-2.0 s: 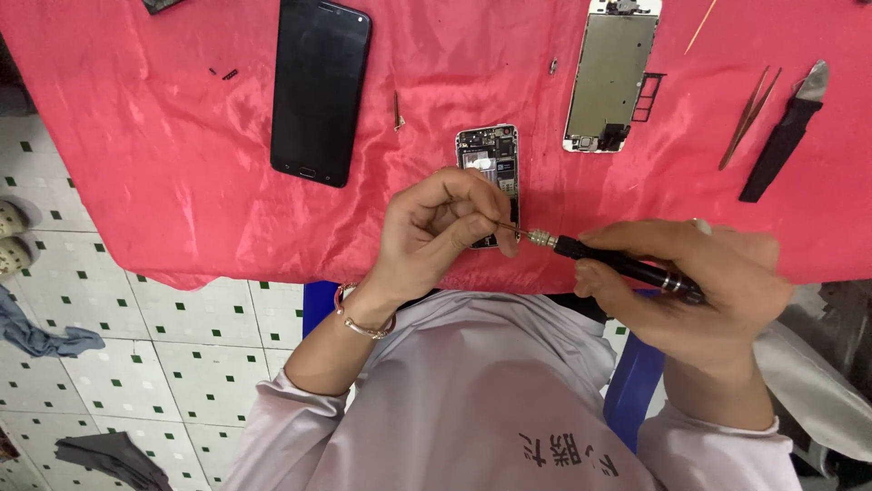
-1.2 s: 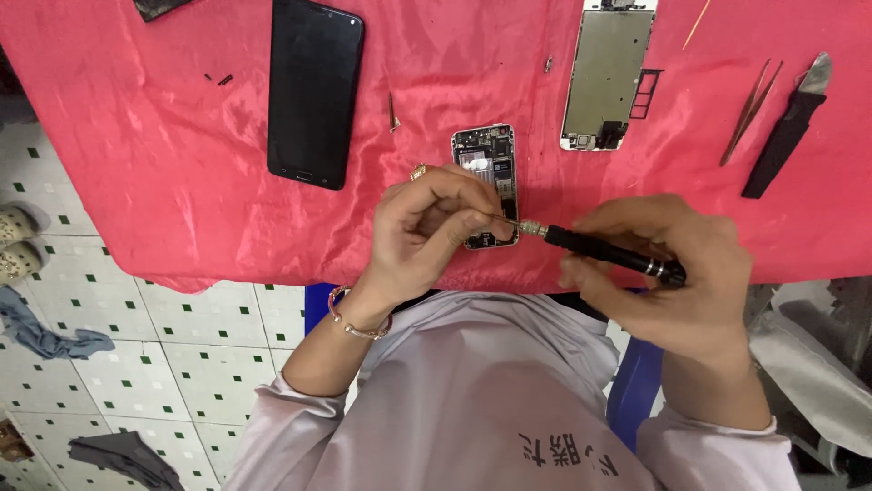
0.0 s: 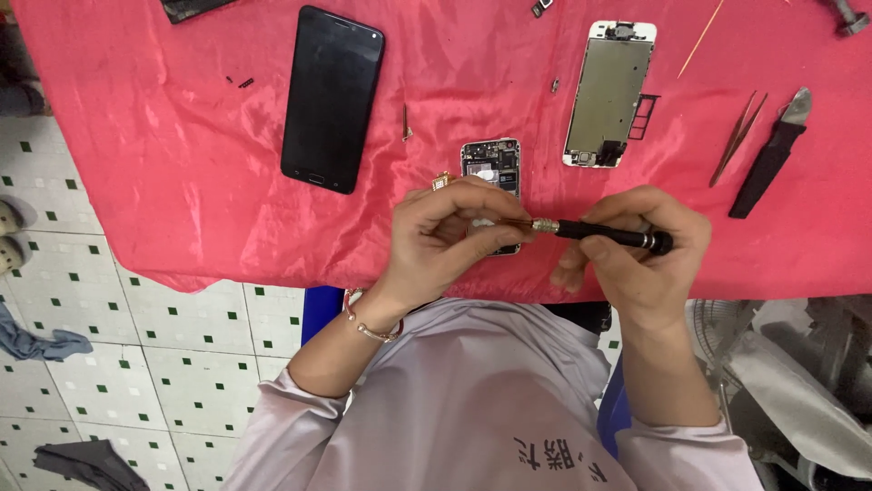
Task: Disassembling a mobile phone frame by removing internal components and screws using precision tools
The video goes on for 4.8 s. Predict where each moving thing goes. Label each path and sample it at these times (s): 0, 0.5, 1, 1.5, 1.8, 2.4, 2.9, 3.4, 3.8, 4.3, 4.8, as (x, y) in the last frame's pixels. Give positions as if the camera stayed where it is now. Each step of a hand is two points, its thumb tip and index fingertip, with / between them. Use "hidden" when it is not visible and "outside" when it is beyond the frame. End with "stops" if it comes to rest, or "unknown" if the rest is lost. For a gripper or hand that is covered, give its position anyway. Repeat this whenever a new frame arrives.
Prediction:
black precision screwdriver: (589, 232) (613, 168) (581, 159) (572, 167) (573, 164) (569, 168) (558, 175) (533, 160) (532, 163) (516, 162) (521, 167)
open phone frame with exposed circuit board: (490, 191) (487, 197) (485, 188) (484, 179) (484, 177) (485, 177) (484, 178) (477, 187) (468, 198) (465, 202) (467, 195)
left hand: (515, 236)/(514, 210) (484, 164)/(485, 152) (475, 148)/(492, 139) (473, 142)/(492, 133) (478, 141)/(493, 132) (480, 138)/(493, 129) (483, 142)/(493, 130) (479, 150)/(485, 140) (491, 151)/(486, 141) (494, 156)/(489, 143) (477, 158)/(466, 152)
right hand: (584, 236)/(590, 219) (601, 164)/(609, 160) (568, 147)/(584, 148) (554, 155)/(574, 151) (556, 155)/(574, 152) (551, 158)/(570, 155) (539, 157)/(554, 159) (512, 150)/(530, 144) (504, 156)/(535, 150) (492, 171)/(514, 130) (499, 158)/(556, 167)

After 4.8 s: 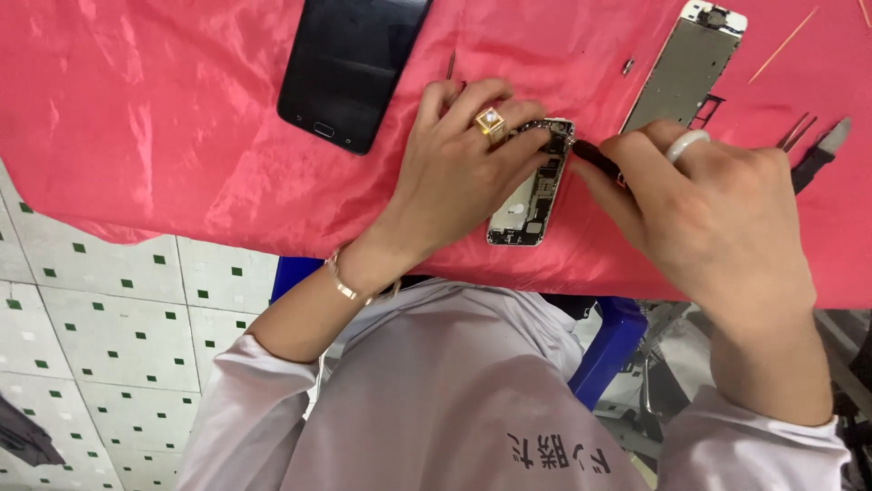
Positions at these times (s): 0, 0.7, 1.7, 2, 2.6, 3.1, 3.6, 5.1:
black precision screwdriver: (602, 162) (596, 153) (586, 157) (584, 154) (583, 152) (588, 154) (579, 152) (599, 153)
open phone frame with exposed circuit board: (530, 184) (522, 183) (517, 180) (516, 181) (517, 180) (515, 179) (514, 180) (514, 165)
left hand: (552, 143)/(545, 134) (534, 128)/(540, 121) (533, 128)/(532, 120) (526, 125)/(535, 121) (526, 122)/(537, 120) (529, 118)/(533, 123) (528, 125)/(532, 123) (522, 117)/(528, 98)
right hand: (575, 146)/(647, 171) (567, 143)/(657, 176) (588, 159)/(590, 135) (621, 161)/(580, 144) (600, 144)/(594, 137) (578, 147)/(620, 148) (563, 149)/(634, 172) (584, 154)/(625, 150)

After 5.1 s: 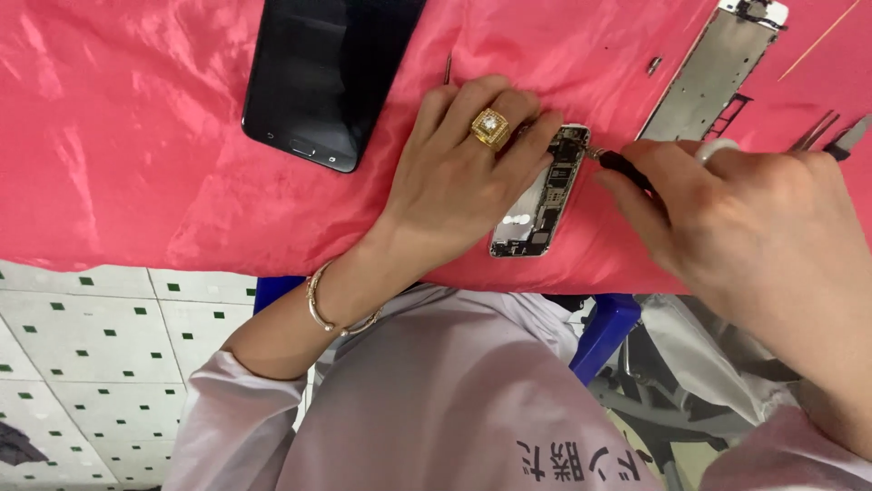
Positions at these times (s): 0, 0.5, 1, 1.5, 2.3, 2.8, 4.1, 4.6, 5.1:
black precision screwdriver: (629, 170) (676, 218) (640, 231) (643, 249) (713, 339) (738, 387) (790, 286) (791, 194) (785, 162)
open phone frame with exposed circuit board: (538, 191) (545, 194) (542, 199) (516, 231) (590, 341) (624, 385) (552, 204) (565, 188) (562, 182)
left hand: (547, 135)/(557, 115) (571, 147)/(571, 117) (564, 138)/(582, 141) (534, 198)/(566, 177) (644, 320)/(681, 305) (699, 372)/(744, 370) (593, 191)/(604, 149) (629, 147)/(658, 114) (630, 125)/(654, 98)
right hand: (613, 172)/(658, 167) (656, 217)/(668, 201) (638, 234)/(630, 214) (651, 259)/(631, 228) (732, 357)/(712, 321) (763, 408)/(748, 364) (780, 271)/(796, 261) (780, 186)/(799, 171) (777, 158)/(791, 151)

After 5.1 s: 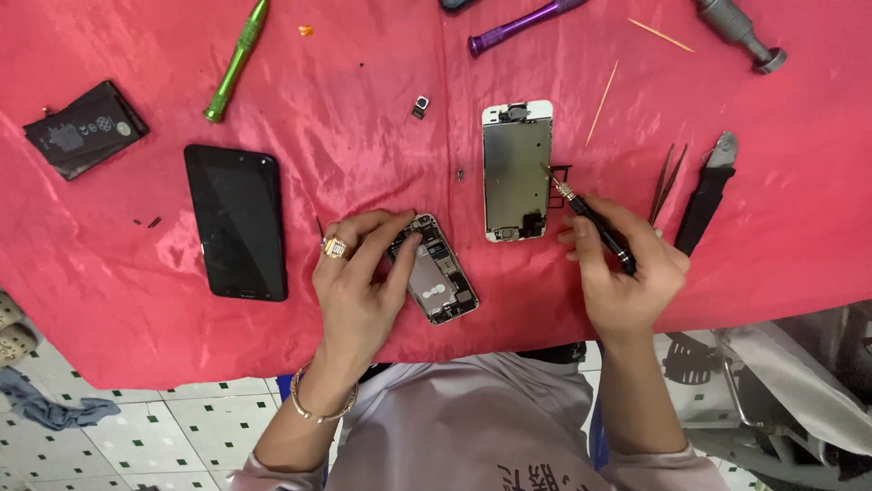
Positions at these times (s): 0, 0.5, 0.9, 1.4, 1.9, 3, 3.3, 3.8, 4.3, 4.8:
black precision screwdriver: (589, 215) (593, 252) (532, 326) (528, 333) (521, 344) (519, 417) (524, 408) (508, 400) (503, 392) (498, 388)
left hand: (416, 232)/(412, 215) (406, 269)/(404, 255) (433, 302)/(441, 271) (443, 304)/(459, 281) (438, 319)/(455, 307) (441, 395)/(439, 390) (436, 395)/(440, 391) (429, 403)/(429, 397) (426, 400)/(429, 396) (420, 399)/(419, 396)
right hand: (582, 213)/(588, 205) (569, 242)/(578, 235) (511, 324)/(511, 311) (507, 337)/(508, 320) (497, 349)/(501, 333) (506, 409)/(511, 397) (511, 393)/(513, 384) (507, 384)/(508, 377) (498, 387)/(503, 361) (493, 377)/(495, 363)

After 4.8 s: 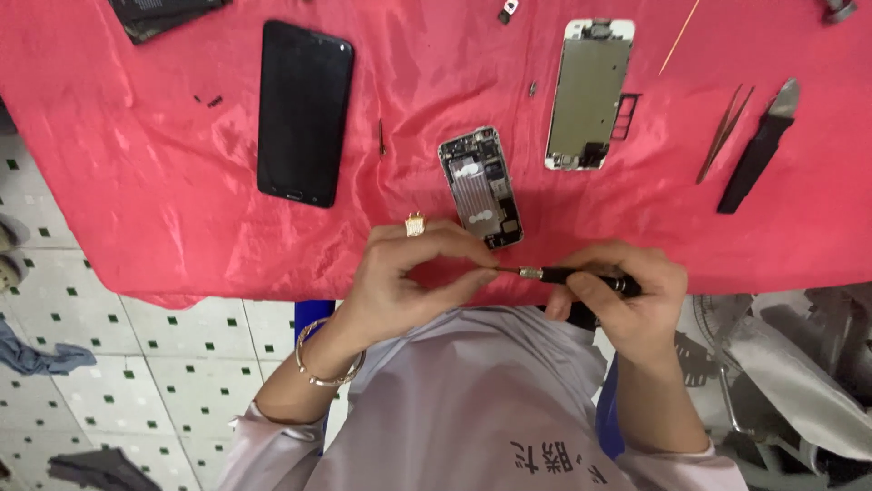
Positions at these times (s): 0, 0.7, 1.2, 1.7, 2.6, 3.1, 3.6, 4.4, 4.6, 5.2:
black precision screwdriver: (565, 277) (569, 250) (580, 235) (548, 187) (500, 179) (501, 175) (497, 172) (498, 154) (496, 154) (490, 152)
left hand: (491, 272)/(494, 265) (504, 250)/(501, 237) (486, 235)/(486, 213) (476, 196)/(474, 168) (471, 201)/(461, 157) (472, 196)/(464, 152) (470, 195)/(459, 150) (467, 192)/(466, 154) (471, 194)/(474, 171) (472, 196)/(473, 176)
right hand: (550, 281)/(554, 266) (574, 256)/(577, 237) (586, 235)/(587, 225) (539, 177)/(546, 175) (488, 169)/(497, 162) (487, 164)/(496, 156) (484, 164)/(493, 153) (482, 148)/(495, 141) (475, 149)/(495, 142) (482, 147)/(506, 139)

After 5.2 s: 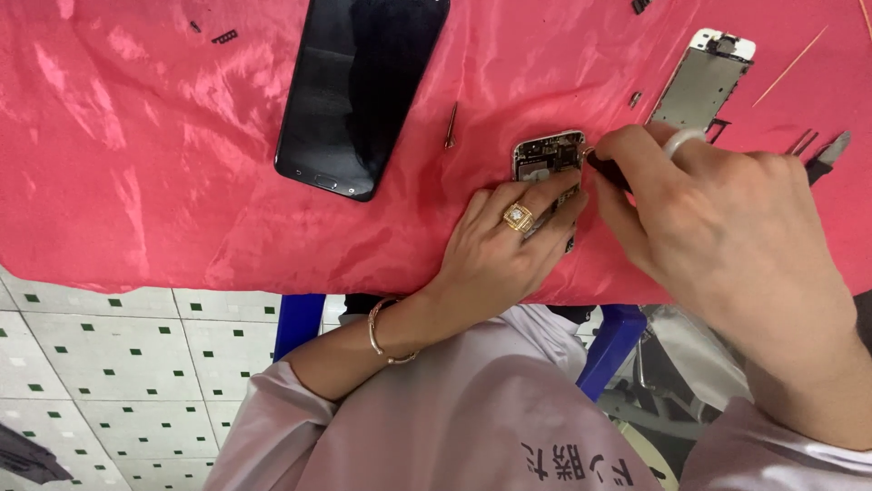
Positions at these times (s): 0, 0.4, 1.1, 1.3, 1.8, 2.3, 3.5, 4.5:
black precision screwdriver: (613, 173) (610, 174) (610, 173) (617, 171) (615, 163) (611, 163) (600, 161) (603, 163)
left hand: (571, 216)/(583, 197) (560, 214)/(581, 202) (562, 214)/(579, 200) (561, 212)/(580, 200) (562, 214)/(581, 201) (561, 212)/(581, 199) (557, 213)/(578, 198) (551, 212)/(572, 201)
right hand: (601, 164)/(640, 164) (601, 169)/(633, 160) (603, 165)/(632, 162) (597, 163)/(651, 182) (602, 162)/(656, 168) (604, 166)/(634, 149) (591, 176)/(633, 153) (590, 172)/(625, 147)

